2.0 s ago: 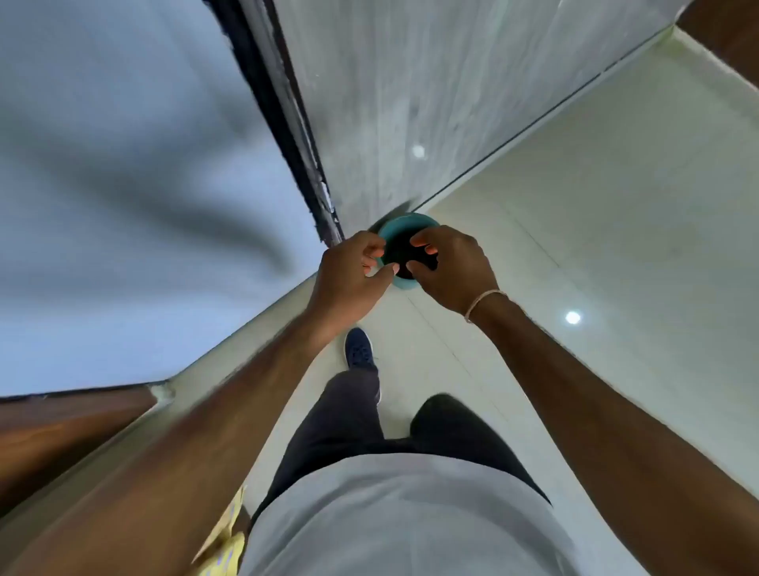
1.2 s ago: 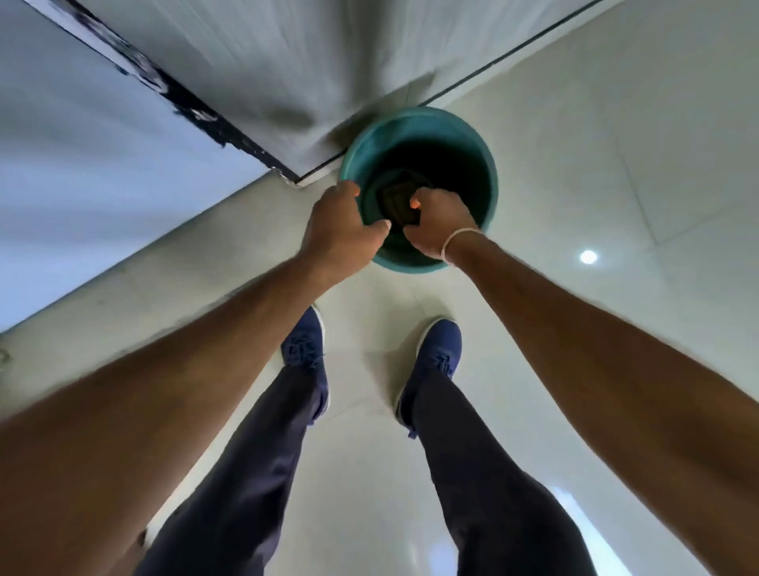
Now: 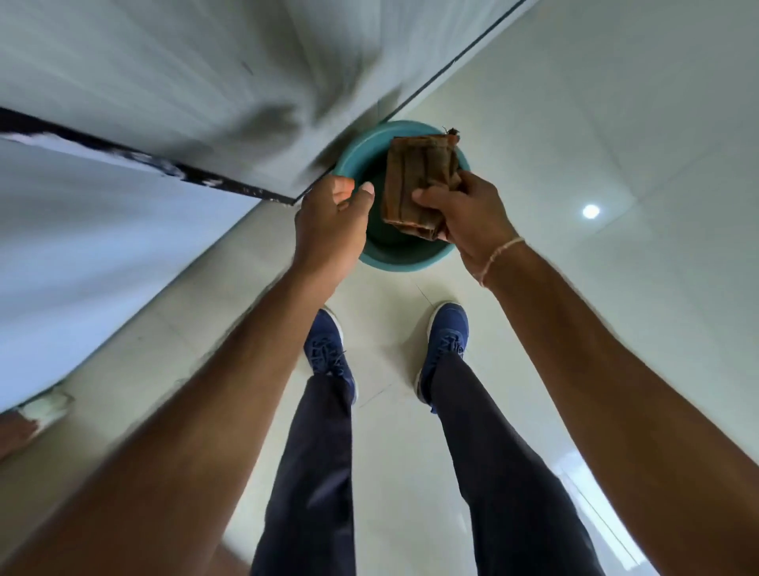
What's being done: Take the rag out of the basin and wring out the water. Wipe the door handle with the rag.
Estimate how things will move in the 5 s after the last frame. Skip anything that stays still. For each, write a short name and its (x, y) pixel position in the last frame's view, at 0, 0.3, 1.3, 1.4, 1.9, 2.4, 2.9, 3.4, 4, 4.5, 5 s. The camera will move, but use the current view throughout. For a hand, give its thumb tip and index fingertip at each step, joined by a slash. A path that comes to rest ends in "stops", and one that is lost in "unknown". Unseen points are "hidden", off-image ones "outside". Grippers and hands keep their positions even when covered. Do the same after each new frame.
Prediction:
brown cloth rag: (419, 182) (464, 191) hidden hidden hidden hidden hidden hidden hidden hidden hidden
left hand: (367, 184)/(360, 183) (421, 193)/(434, 190) unknown
right hand: (410, 197)/(421, 184) (472, 246)/(474, 205) unknown

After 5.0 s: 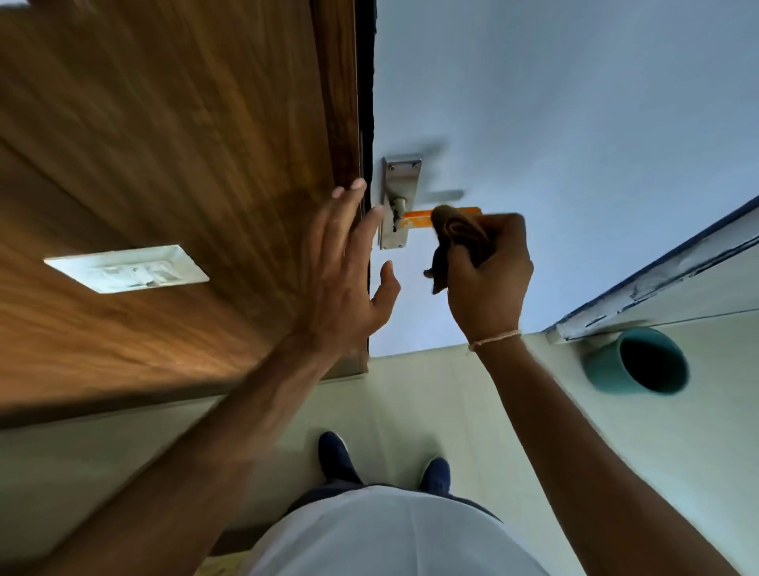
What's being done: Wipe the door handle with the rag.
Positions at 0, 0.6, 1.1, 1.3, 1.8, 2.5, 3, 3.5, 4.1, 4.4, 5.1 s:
brown cloth rag: (457, 241) (457, 206) (472, 204) (423, 211) (423, 209) (439, 207) (437, 205) (427, 210) (462, 208) (465, 227) (447, 231)
left hand: (380, 258)/(363, 203) (382, 265)/(343, 195) (370, 270)/(341, 203) (375, 265)/(340, 203) (365, 271)/(344, 203) (369, 272)/(342, 204) (373, 274)/(342, 204) (370, 272)/(341, 204) (375, 272)/(340, 205) stops
right hand: (468, 247)/(475, 232) (451, 236)/(439, 204) (457, 217)/(450, 209) (412, 244)/(413, 208) (414, 224)/(410, 214) (427, 220)/(430, 206) (429, 221)/(423, 203) (423, 219)/(409, 202) (451, 215)/(446, 194) (469, 230)/(458, 207) (456, 246)/(448, 226)

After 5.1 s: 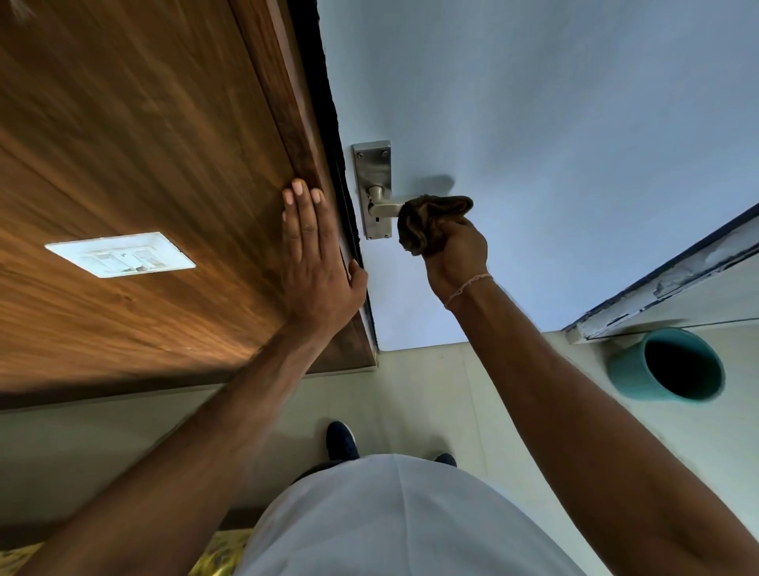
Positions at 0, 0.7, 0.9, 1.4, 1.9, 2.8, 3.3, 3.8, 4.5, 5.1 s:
brown cloth rag: (427, 221) (380, 207) (375, 212) (374, 212) (381, 205) (412, 206) (449, 201) (414, 203) (401, 211) (382, 214)
left hand: (352, 259)/(307, 195) (328, 260)/(305, 195) (332, 260)/(306, 194) (330, 258)/(304, 195) (332, 260)/(305, 195) (337, 264)/(308, 196) (340, 262)/(308, 195) (344, 264)/(309, 197) (332, 261)/(306, 196) (332, 254)/(306, 196)
right hand: (435, 236)/(430, 216) (381, 230)/(382, 211) (377, 228)/(380, 218) (373, 245)/(379, 217) (374, 224)/(383, 207) (411, 216)/(416, 202) (449, 225)/(452, 188) (426, 215)/(410, 197) (413, 211)/(398, 189) (402, 208)/(381, 184)

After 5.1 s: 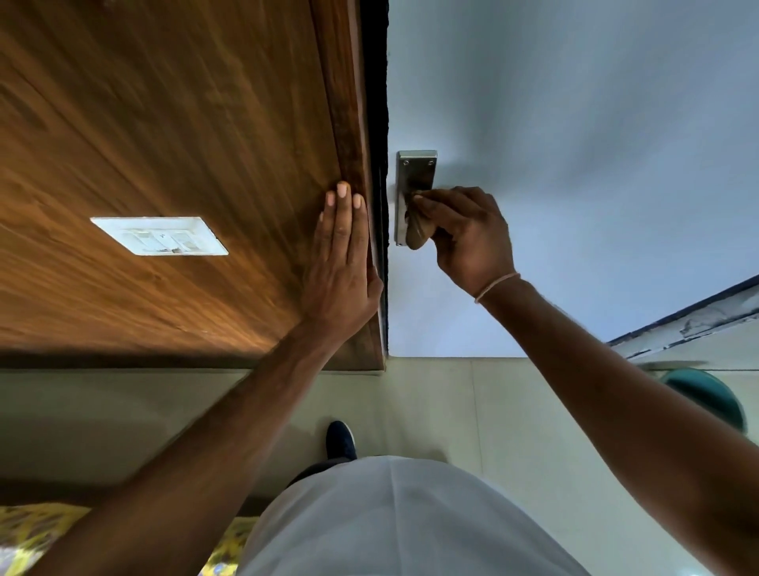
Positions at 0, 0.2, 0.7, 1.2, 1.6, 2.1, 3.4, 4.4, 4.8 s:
brown cloth rag: (419, 222) (402, 228) (428, 222) (415, 233) (432, 199) (409, 216) (430, 219) (485, 243) (471, 236)
right hand: (440, 218)/(422, 192) (413, 214)/(396, 213) (446, 216)/(429, 196) (434, 218)/(403, 208) (414, 239)/(405, 240) (429, 220)/(420, 199) (429, 224)/(439, 200) (476, 224)/(484, 220) (498, 225)/(472, 219)

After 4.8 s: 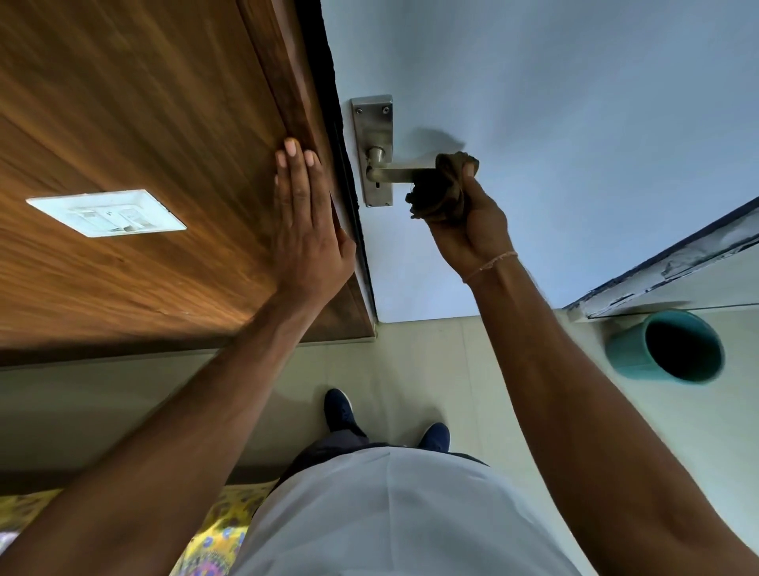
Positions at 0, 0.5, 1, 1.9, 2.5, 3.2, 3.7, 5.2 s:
brown cloth rag: (440, 189) (447, 184) (381, 186) (370, 169) (431, 181) (377, 172) (376, 165) (441, 173)
left hand: (336, 225)/(300, 157) (343, 227)/(300, 158) (343, 227)/(300, 156) (320, 221)/(296, 153) (328, 233)/(300, 156) (329, 226)/(300, 155) (330, 222)/(297, 156) (326, 231)/(300, 156)
right hand: (465, 175)/(440, 171) (441, 193)/(445, 165) (387, 205)/(388, 183) (378, 191)/(367, 160) (429, 201)/(437, 166) (395, 169)/(373, 151) (378, 166)/(343, 154) (448, 159)/(430, 177)

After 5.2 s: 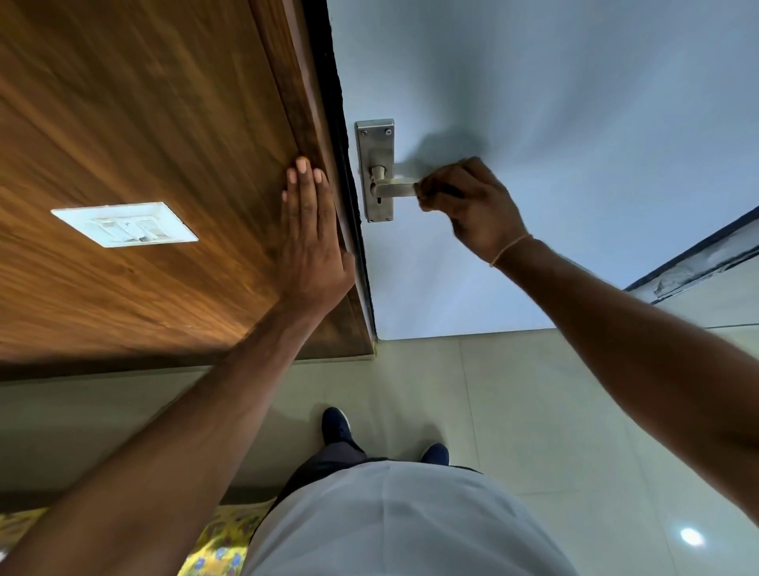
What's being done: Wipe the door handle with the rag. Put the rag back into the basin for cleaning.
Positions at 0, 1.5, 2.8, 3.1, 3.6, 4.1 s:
brown cloth rag: (439, 190) (381, 219) (472, 227) (487, 242) (596, 322) outside
left hand: (331, 243)/(309, 172) (339, 246)/(309, 175) (438, 218)/(440, 205) (465, 205)/(467, 228) (578, 293)/(572, 298) outside
right hand: (446, 177)/(429, 194) (394, 217)/(398, 197) (488, 213)/(470, 204) (519, 244)/(492, 234) (605, 360)/(645, 343) outside

